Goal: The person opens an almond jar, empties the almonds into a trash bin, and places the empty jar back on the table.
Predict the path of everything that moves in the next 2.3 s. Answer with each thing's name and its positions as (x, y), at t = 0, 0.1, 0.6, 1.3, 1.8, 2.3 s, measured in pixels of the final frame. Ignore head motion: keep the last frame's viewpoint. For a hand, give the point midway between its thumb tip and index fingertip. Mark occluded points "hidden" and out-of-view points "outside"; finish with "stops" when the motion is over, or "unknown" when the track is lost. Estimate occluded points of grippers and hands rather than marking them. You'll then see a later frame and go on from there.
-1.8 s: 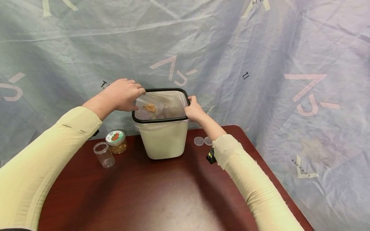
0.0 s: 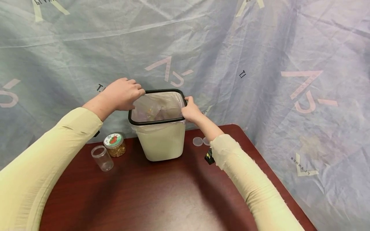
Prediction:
tall clear plastic jar: (147, 107) (147, 107) (147, 106) (132, 102) (116, 101) (99, 106)
left hand: (137, 101) (138, 101) (138, 100) (121, 94) (104, 98) (86, 110)
right hand: (184, 102) (184, 102) (184, 102) (184, 102) (185, 101) (195, 108)

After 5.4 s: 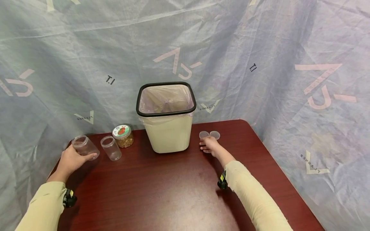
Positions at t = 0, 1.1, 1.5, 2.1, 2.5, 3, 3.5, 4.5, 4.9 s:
left hand: (90, 150) (92, 156) (93, 157) (93, 157) (93, 159) (87, 164) (99, 170) (129, 153) (129, 147)
right hand: (202, 139) (203, 140) (202, 141) (202, 141) (201, 142) (200, 139) (198, 142) (196, 148) (197, 150)

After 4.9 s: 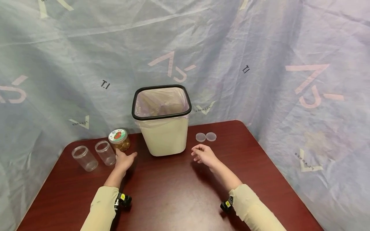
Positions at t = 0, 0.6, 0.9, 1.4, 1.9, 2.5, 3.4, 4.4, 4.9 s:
wide jar of almonds: (121, 142) (121, 142) (121, 141) (123, 140) (125, 139) (126, 138) (122, 141) (127, 153) (132, 157)
jar lid with tomato label: (118, 135) (118, 135) (118, 135) (121, 134) (124, 133) (124, 132) (120, 136) (124, 147) (130, 150)
left hand: (125, 151) (121, 145) (120, 143) (122, 141) (125, 140) (126, 139) (124, 142) (129, 155) (134, 158)
right hand: (193, 151) (192, 152) (189, 154) (188, 157) (189, 157) (189, 158) (186, 161) (184, 162) (181, 159)

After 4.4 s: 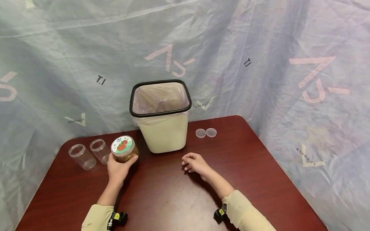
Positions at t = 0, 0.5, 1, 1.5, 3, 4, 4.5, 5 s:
wide jar of almonds: (125, 151) (131, 155) (144, 157) (152, 157) (161, 158) (162, 162) stops
jar lid with tomato label: (123, 145) (129, 148) (143, 150) (153, 150) (170, 155) (169, 161) (169, 163) (172, 161)
left hand: (128, 153) (133, 156) (146, 158) (153, 158) (162, 159) (162, 162) stops
right hand: (184, 160) (181, 157) (182, 152) (182, 149) (166, 154) (166, 161) (165, 168) (172, 152)

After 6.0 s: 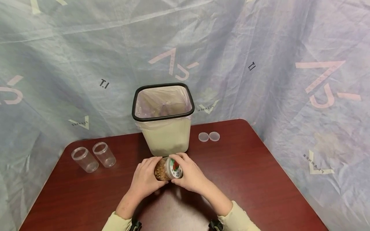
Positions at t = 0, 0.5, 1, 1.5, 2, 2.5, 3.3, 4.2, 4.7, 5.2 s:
jar lid with tomato label: (175, 167) (175, 167) (174, 169) (174, 172) (175, 168) (174, 167) (175, 171) (182, 167) (188, 164) (194, 161)
right hand: (171, 168) (173, 159) (172, 165) (170, 173) (173, 161) (174, 164) (172, 170) (181, 167) (187, 164) (193, 160)

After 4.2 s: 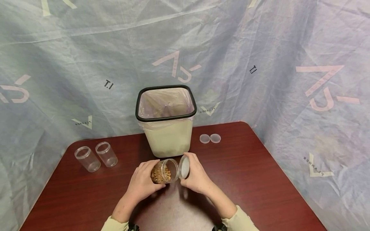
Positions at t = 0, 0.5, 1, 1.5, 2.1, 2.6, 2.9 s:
jar lid with tomato label: (184, 167) (189, 164) (196, 162) (200, 161) (205, 158) stops
right hand: (183, 167) (188, 164) (195, 161) (199, 160) (205, 159) stops

